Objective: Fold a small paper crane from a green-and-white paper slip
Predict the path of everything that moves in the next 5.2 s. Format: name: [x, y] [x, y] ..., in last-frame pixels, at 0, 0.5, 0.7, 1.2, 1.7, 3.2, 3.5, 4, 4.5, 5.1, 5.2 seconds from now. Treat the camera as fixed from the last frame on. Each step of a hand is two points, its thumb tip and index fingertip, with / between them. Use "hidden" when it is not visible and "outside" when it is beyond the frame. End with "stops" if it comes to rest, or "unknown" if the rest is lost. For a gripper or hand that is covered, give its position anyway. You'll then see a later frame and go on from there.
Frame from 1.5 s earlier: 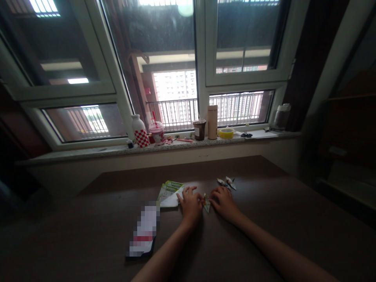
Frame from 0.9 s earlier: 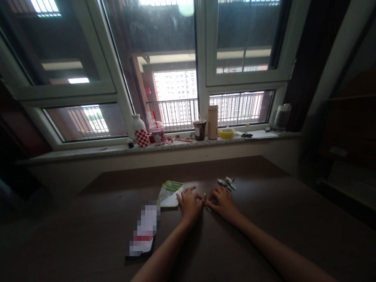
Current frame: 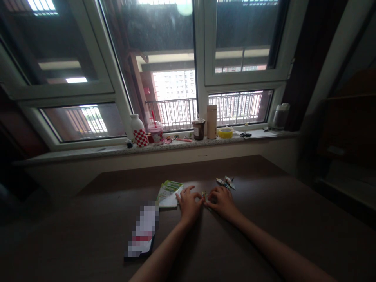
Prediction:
right hand: [206, 203]/[209, 200] [210, 210]/[209, 201] [210, 209]/[209, 201] [210, 196]/[208, 195] [210, 195]/[210, 195] [209, 199]/[208, 200] stops

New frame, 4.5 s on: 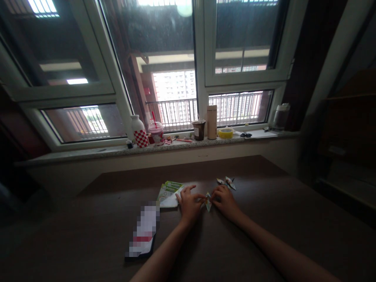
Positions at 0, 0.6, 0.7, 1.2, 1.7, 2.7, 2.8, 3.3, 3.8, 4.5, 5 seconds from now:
left hand: [204, 200]/[206, 198] [206, 202]/[205, 202] [206, 202]/[206, 202] [207, 201]/[206, 200] [206, 201]/[206, 199] [205, 203]/[206, 203] [205, 204]/[206, 203] [208, 208]/[207, 203] [210, 209]/[207, 203] [208, 207]/[205, 204] [212, 212]/[207, 203]
right hand: [211, 199]/[211, 200] [210, 200]/[210, 200] [209, 200]/[210, 200] [209, 200]/[209, 199] [209, 200]/[208, 199] [211, 202]/[208, 200] [211, 203]/[208, 200] [211, 205]/[208, 200] [211, 207]/[209, 200] [213, 217]/[209, 201] [211, 202]/[209, 201]

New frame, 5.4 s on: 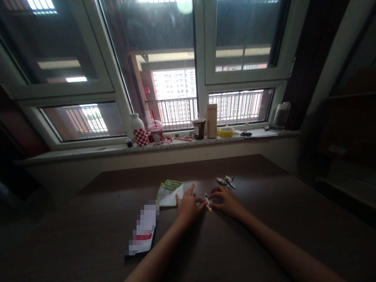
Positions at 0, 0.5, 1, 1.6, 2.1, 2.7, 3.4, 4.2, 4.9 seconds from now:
left hand: [206, 203]/[205, 201] [206, 203]/[205, 203] [210, 209]/[205, 202] [207, 203]/[205, 202] [206, 203]/[204, 202] [205, 202]/[205, 202] [210, 211]/[205, 203] [205, 207]/[204, 202] [206, 207]/[205, 202]
right hand: [210, 205]/[209, 199] [211, 212]/[209, 200] [212, 203]/[209, 200] [212, 203]/[209, 200] [212, 212]/[209, 200] [211, 200]/[210, 200] [211, 208]/[209, 200] [211, 213]/[209, 200] [212, 202]/[211, 201]

